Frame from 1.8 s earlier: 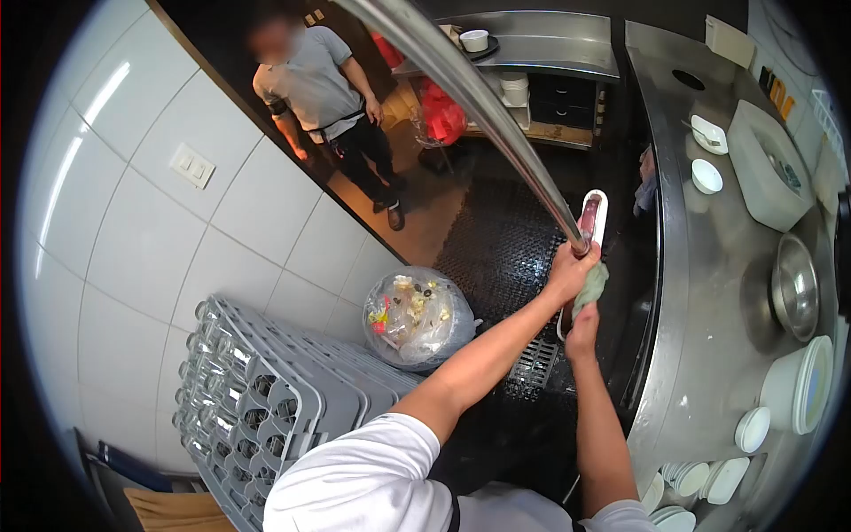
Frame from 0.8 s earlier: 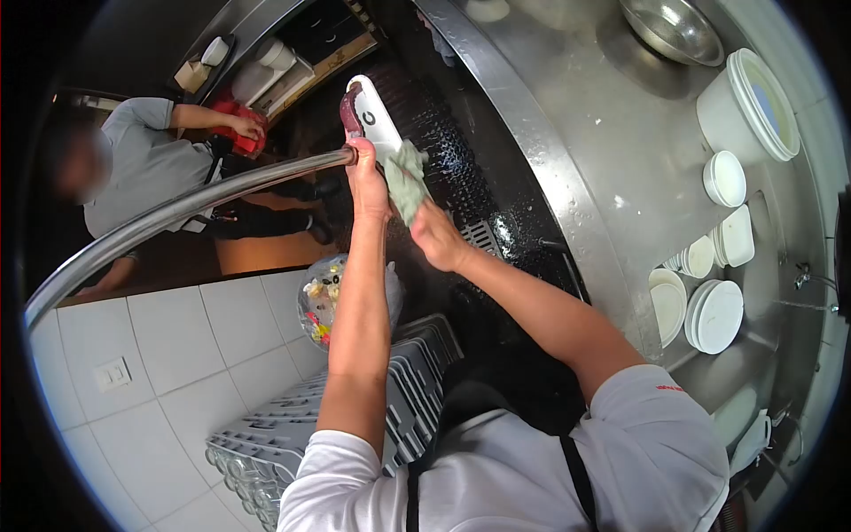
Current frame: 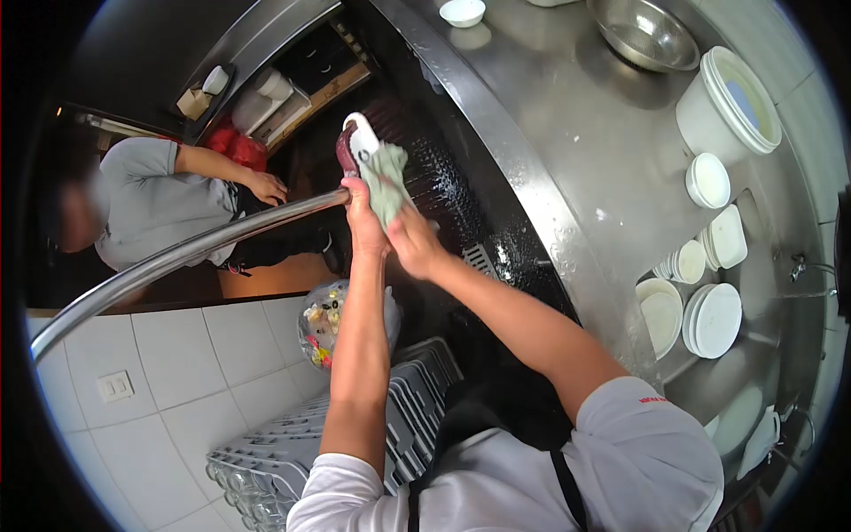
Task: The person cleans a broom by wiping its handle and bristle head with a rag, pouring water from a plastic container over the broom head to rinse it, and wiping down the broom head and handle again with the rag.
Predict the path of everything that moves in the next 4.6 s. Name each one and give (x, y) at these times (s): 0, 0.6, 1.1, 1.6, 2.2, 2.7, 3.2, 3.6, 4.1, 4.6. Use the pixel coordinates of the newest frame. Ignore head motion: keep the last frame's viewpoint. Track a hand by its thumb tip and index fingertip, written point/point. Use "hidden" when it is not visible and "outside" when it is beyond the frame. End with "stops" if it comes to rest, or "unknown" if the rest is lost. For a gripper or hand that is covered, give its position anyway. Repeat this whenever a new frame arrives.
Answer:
broom with metal handle and red-white head: (239, 229) (226, 242) (226, 262) (244, 262) (233, 267) (229, 257) (251, 295) (248, 292) (236, 276) (242, 274)
light green rag: (386, 181) (377, 222) (372, 239) (393, 220) (419, 227) (411, 231) (378, 145) (383, 164) (374, 168) (423, 195)
left hand: (345, 177)/(376, 165) (326, 208)/(361, 181) (309, 213)/(328, 177) (338, 203)/(352, 169) (320, 203)/(347, 170) (325, 191)/(345, 150) (354, 210)/(371, 171) (359, 214)/(377, 171) (337, 207)/(367, 171) (333, 203)/(355, 159)
right hand: (386, 226)/(377, 190) (385, 244)/(372, 227) (375, 265)/(367, 245) (394, 252)/(387, 230) (428, 222)/(412, 223) (412, 260)/(405, 233) (385, 171)/(372, 148) (384, 195)/(374, 164) (370, 204)/(365, 178) (419, 197)/(415, 186)

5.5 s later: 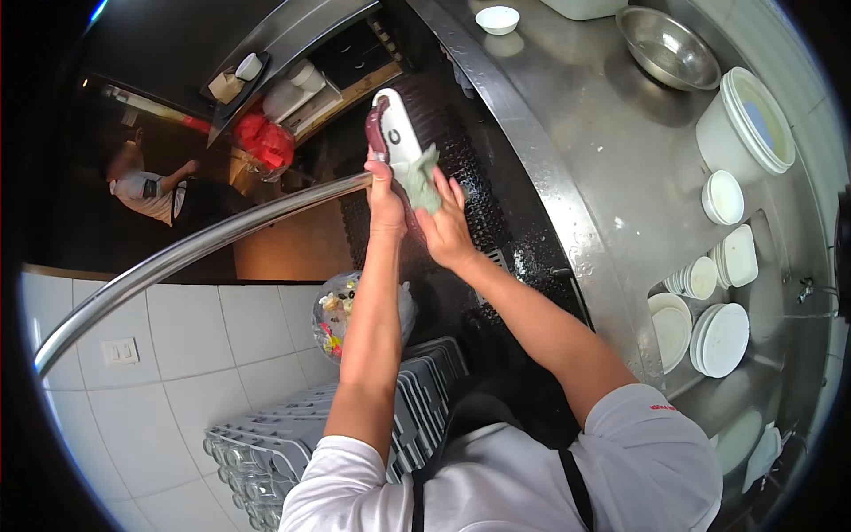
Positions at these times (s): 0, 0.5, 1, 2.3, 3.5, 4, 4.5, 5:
broom with metal handle and red-white head: (253, 219) (258, 222) (213, 232) (157, 272) (213, 299) (192, 279) (189, 282) (182, 275)
light green rag: (422, 181) (403, 121) (443, 210) (375, 230) (388, 124) (366, 172) (393, 59) (377, 70)
left hand: (361, 161)/(385, 131) (372, 157)/(406, 133) (384, 148)/(388, 121) (265, 245)/(293, 263) (249, 252)/(298, 261) (248, 237)/(293, 251) (228, 238)/(273, 252) (211, 227)/(257, 241)
right hand: (419, 211)/(414, 188) (400, 149)/(398, 124) (431, 236)/(434, 202) (394, 237)/(378, 220) (383, 123)/(396, 127) (362, 171)/(377, 167) (391, 25)/(386, 30) (368, 49)/(368, 58)

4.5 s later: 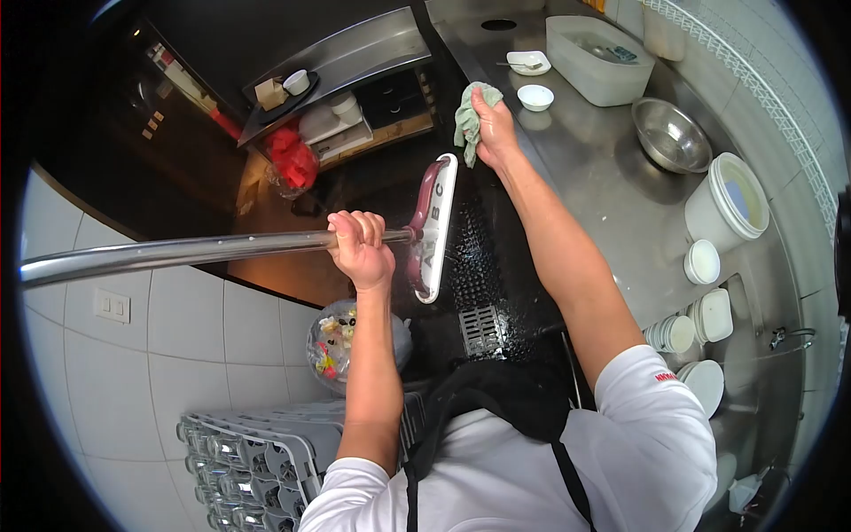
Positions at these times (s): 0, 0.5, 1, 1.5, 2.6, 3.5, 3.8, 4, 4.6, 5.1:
broom with metal handle and red-white head: (266, 243) (260, 235) (264, 235) (264, 205) (265, 230) (271, 242) (266, 224) (270, 212) (277, 162) (283, 304)
light green rag: (471, 117) (454, 122) (437, 189) (400, 193) (441, 200) (437, 200) (454, 194) (440, 182) (458, 201) (428, 211)
left hand: (324, 216)/(356, 241) (308, 201)/(344, 228) (315, 197)/(346, 224) (333, 175)/(353, 203) (323, 184)/(340, 211) (339, 175)/(353, 199) (328, 167)/(344, 189) (331, 166)/(354, 187) (424, 193)/(406, 190) (442, 247)/(435, 218)
right hand: (477, 91)/(470, 93) (453, 103)/(449, 110) (431, 200)/(438, 201) (399, 203)/(399, 196) (434, 203)/(444, 205) (430, 211)/(431, 204) (453, 192)/(452, 186) (423, 215)/(435, 181) (457, 224)/(467, 208) (439, 241)/(440, 212)

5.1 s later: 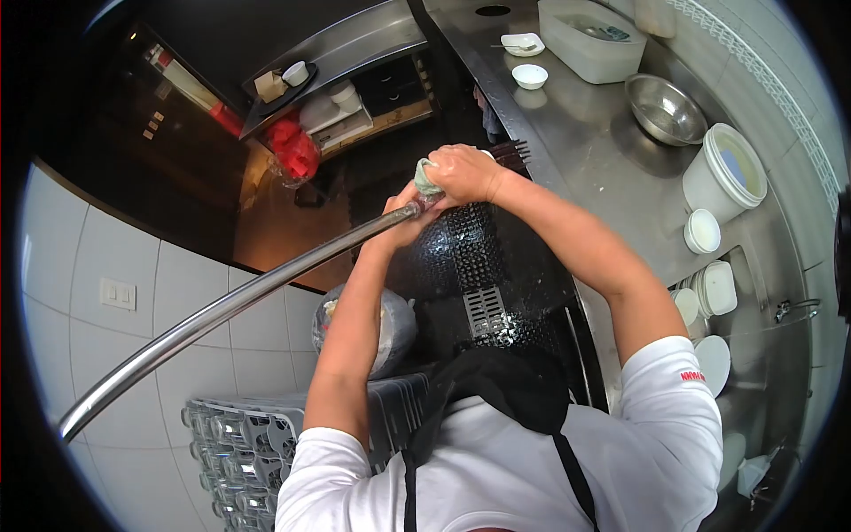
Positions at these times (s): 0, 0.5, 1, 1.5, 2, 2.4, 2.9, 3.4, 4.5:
broom with metal handle and red-white head: (286, 273) (266, 233) (271, 252) (256, 227) (257, 247) (275, 264) (272, 264) (273, 265) (277, 186)
light green rag: (425, 177) (408, 156) (402, 147) (424, 185) (421, 173) (433, 164) (420, 118) (422, 109) (390, 168)
left hand: (441, 212)/(433, 185) (432, 193)/(414, 187) (425, 170)/(407, 162) (405, 168)/(382, 166) (402, 178)/(381, 178) (413, 181)/(397, 181) (416, 186)/(396, 189) (417, 189)/(403, 196) (334, 162)/(352, 168)
right hand: (437, 205)/(437, 178) (427, 192)/(417, 153) (406, 160)/(409, 148) (422, 194)/(421, 172) (422, 178)/(426, 173) (421, 191)/(425, 159) (385, 99)/(416, 101) (417, 110)/(427, 112) (390, 167)/(400, 178)

